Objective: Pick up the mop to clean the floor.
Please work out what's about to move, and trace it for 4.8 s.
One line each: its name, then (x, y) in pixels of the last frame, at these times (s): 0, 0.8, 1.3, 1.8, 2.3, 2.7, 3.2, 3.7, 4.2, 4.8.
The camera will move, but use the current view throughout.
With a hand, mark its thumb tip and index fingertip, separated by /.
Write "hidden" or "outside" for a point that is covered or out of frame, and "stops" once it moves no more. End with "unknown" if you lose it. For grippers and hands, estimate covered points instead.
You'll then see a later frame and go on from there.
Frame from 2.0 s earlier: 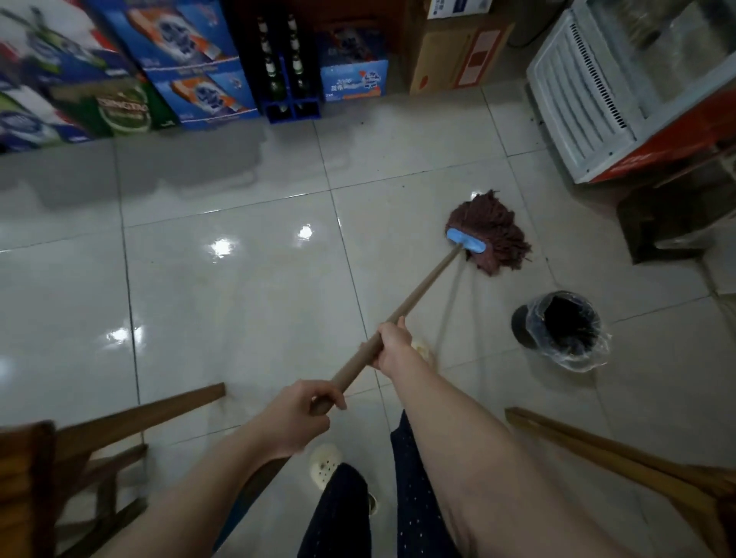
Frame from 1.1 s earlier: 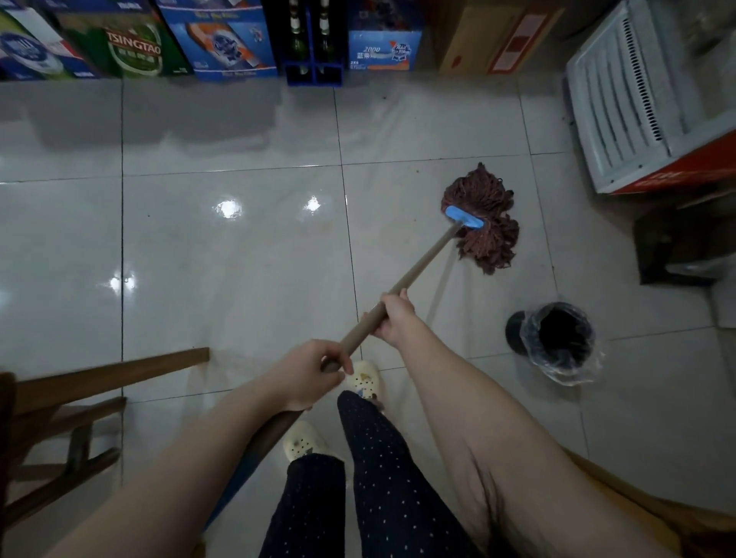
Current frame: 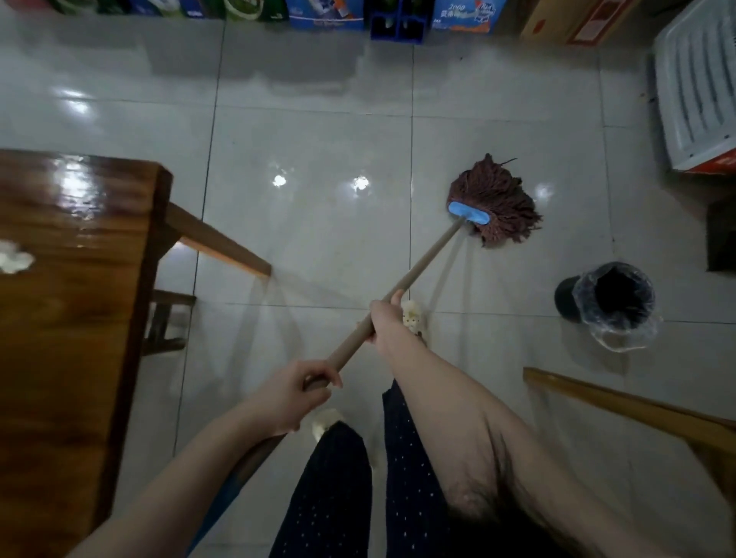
string mop with wooden handle: (406, 282) (451, 235) (474, 201) (399, 329) (336, 385) (357, 286) (395, 184) (376, 273) (311, 404) (311, 273)
left hand: (329, 384)/(342, 386) (417, 316)/(423, 318) (446, 270)/(454, 273) (360, 455)/(370, 459) (303, 535)/(312, 533) (338, 389)/(347, 388) (393, 258)/(407, 254) (376, 382)/(386, 379) outside (317, 383)/(327, 381)
right hand: (373, 308)/(401, 288) (426, 258)/(446, 246) (447, 221)/(470, 212) (372, 345)/(398, 319) (313, 404)/(342, 367) (338, 309)/(365, 283) (385, 215)/(399, 196) (367, 301)/(386, 269) (306, 429)/(325, 382) (307, 302)/(325, 274)

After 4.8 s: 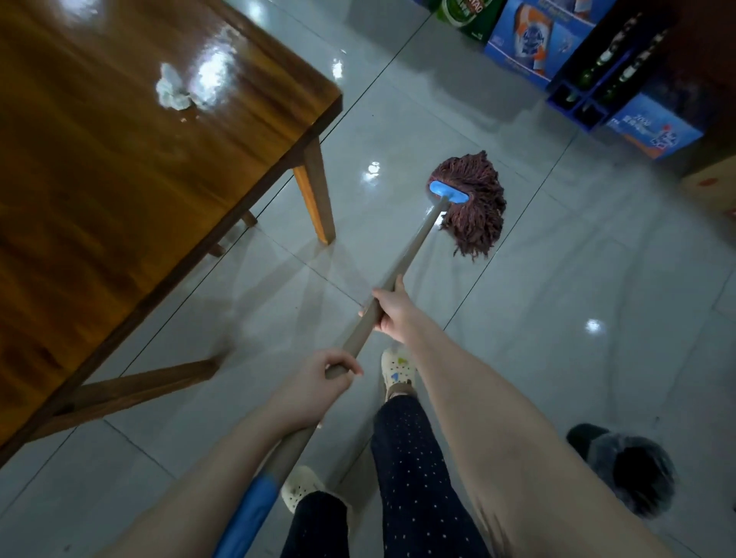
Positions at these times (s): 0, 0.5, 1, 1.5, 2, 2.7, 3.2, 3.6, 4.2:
string mop with wooden handle: (399, 270) (484, 168) (429, 247) (344, 369) (394, 303) (503, 137) (467, 229) (383, 349) (423, 243)
left hand: (349, 375)/(363, 380) (463, 234)/(479, 234) (395, 343)/(407, 343) (279, 514)/(293, 517) (362, 423)/(377, 430) (497, 209)/(512, 207) (445, 329)/(462, 327) (337, 507)/(348, 507) (412, 360)/(412, 344)
right hand: (371, 292)/(399, 277) (463, 199)/(465, 188) (405, 276)/(425, 262) (321, 388)/(349, 359) (374, 331)/(392, 307) (481, 176)/(480, 162) (434, 267)/(442, 244) (358, 383)/(362, 352) (401, 278)/(408, 258)

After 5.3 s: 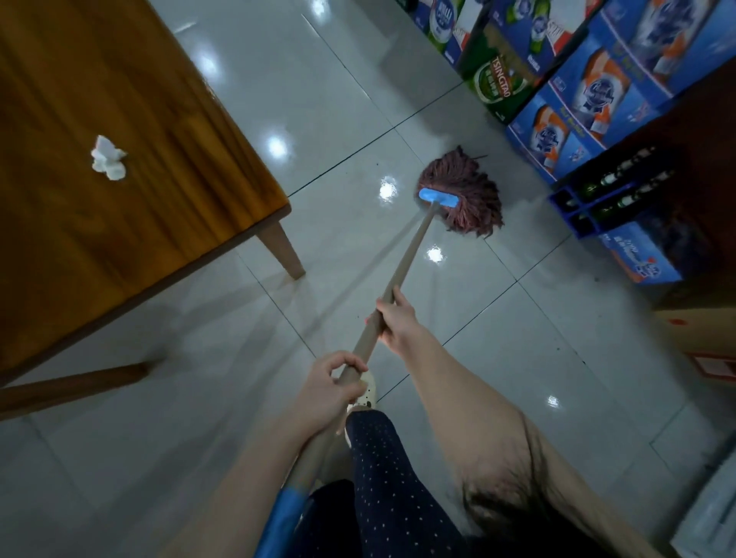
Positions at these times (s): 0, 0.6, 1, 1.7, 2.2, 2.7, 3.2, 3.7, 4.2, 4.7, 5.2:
string mop with wooden handle: (397, 281) (279, 425) (323, 370) (415, 202) (404, 293) (365, 444) (373, 360) (388, 172) (400, 176) (445, 370) (416, 303)
left hand: (362, 387)/(367, 374) outside (303, 515)/(300, 510) (434, 286)/(432, 276) (429, 409)/(426, 400) outside (411, 485)/(407, 484) (436, 238)/(433, 232) (449, 250)/(447, 243) (534, 487)/(534, 483) (500, 400)/(499, 389)
right hand: (374, 303)/(392, 288) (261, 446)/(289, 410) (310, 393)/(329, 363) (406, 230)/(410, 216) (395, 320)/(402, 294) (357, 463)/(363, 422) (364, 381)/(369, 350) (386, 202)/(385, 188) (392, 211)/(390, 194) (432, 397)/(420, 361) (412, 335)/(402, 306)

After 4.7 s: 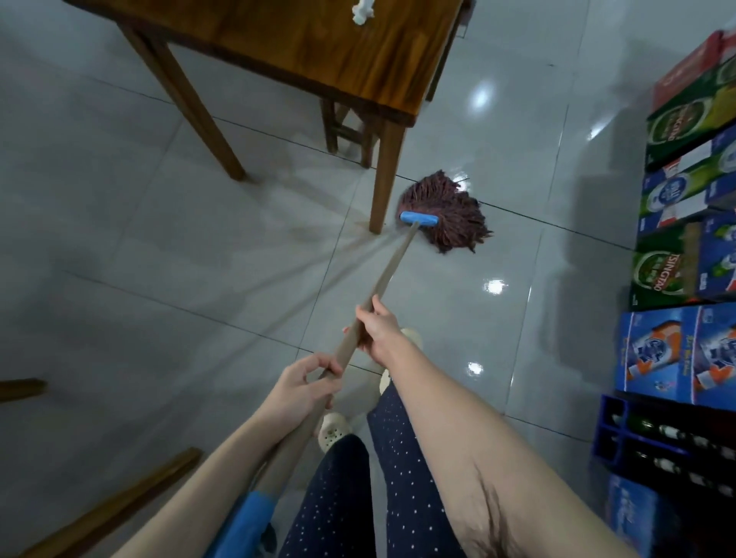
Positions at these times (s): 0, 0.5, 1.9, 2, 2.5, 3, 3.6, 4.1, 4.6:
string mop with wooden handle: (378, 290) (411, 245) (530, 219) (525, 243) (535, 212) (592, 80) (600, 71) (580, 143) (617, 119)
left hand: (338, 383)/(341, 376) (385, 329)/(392, 320) (539, 304)/(538, 285) (530, 338)/(535, 320) (532, 292)/(543, 282) (598, 127)/(610, 112) (613, 111)/(616, 102) (584, 198)/(597, 188) (618, 165)/(630, 157)
right hand: (352, 311)/(373, 298) (387, 272)/(404, 262) (491, 247)/(486, 232) (488, 268)/(483, 255) (496, 242)/(494, 232) (568, 109)/(563, 109) (569, 107)/(571, 102) (542, 184)/(540, 168) (578, 159)/(580, 143)

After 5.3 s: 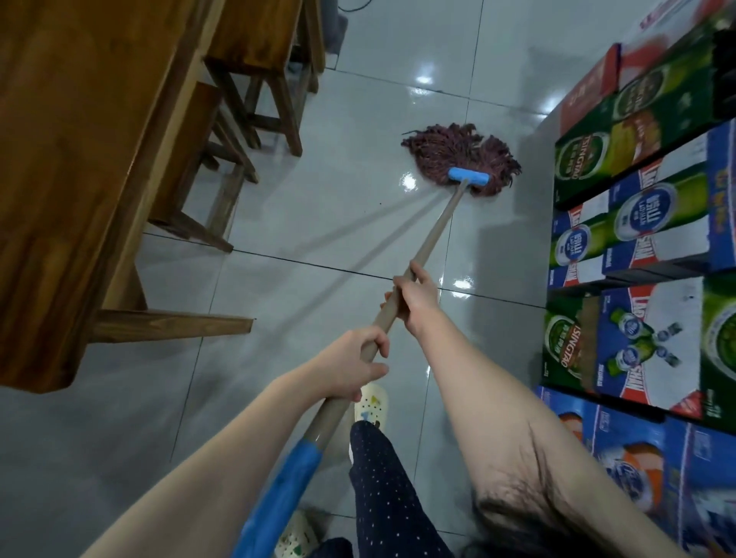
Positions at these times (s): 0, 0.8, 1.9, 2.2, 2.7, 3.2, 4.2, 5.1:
string mop with wooden handle: (420, 260) outside (411, 493) outside outside outside (286, 526) outside
left hand: (384, 365)/(384, 356) outside outside outside outside outside outside outside
right hand: (394, 285)/(408, 264) outside (386, 484)/(397, 454) (345, 544)/(368, 502) outside outside (282, 525)/(308, 478) outside

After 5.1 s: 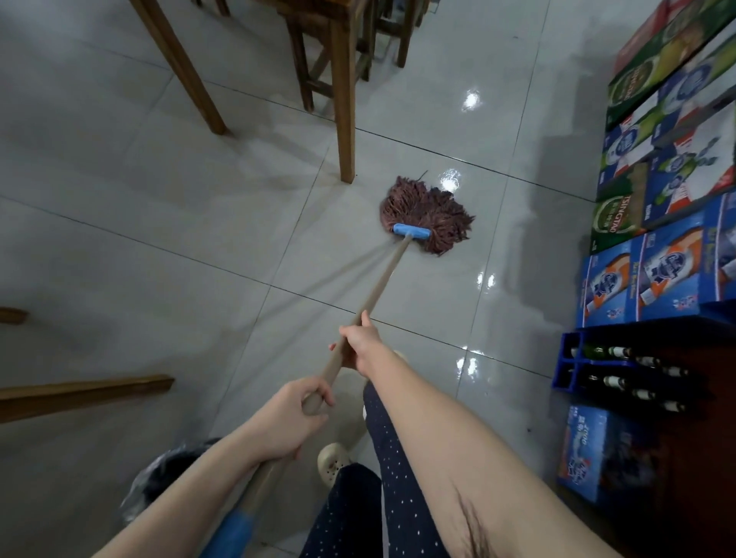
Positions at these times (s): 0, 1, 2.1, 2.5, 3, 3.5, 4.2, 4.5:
string mop with wooden handle: (368, 307) (425, 165) (437, 234) (415, 282) (344, 435) (372, 339) (409, 277) (393, 377)
left hand: (321, 412)/(328, 403) (390, 219)/(400, 214) (430, 313)/(441, 302) (402, 388)/(416, 372) outside (382, 466)/(389, 447) (439, 378)/(446, 364) (443, 538)/(446, 511)
right hand: (340, 334)/(363, 311) (405, 195)/(422, 186) (422, 262)/(434, 245) (402, 317)/(412, 290) (329, 468)/(343, 419) (361, 372)/(369, 338) (406, 316)/(404, 287) (391, 418)/(385, 376)

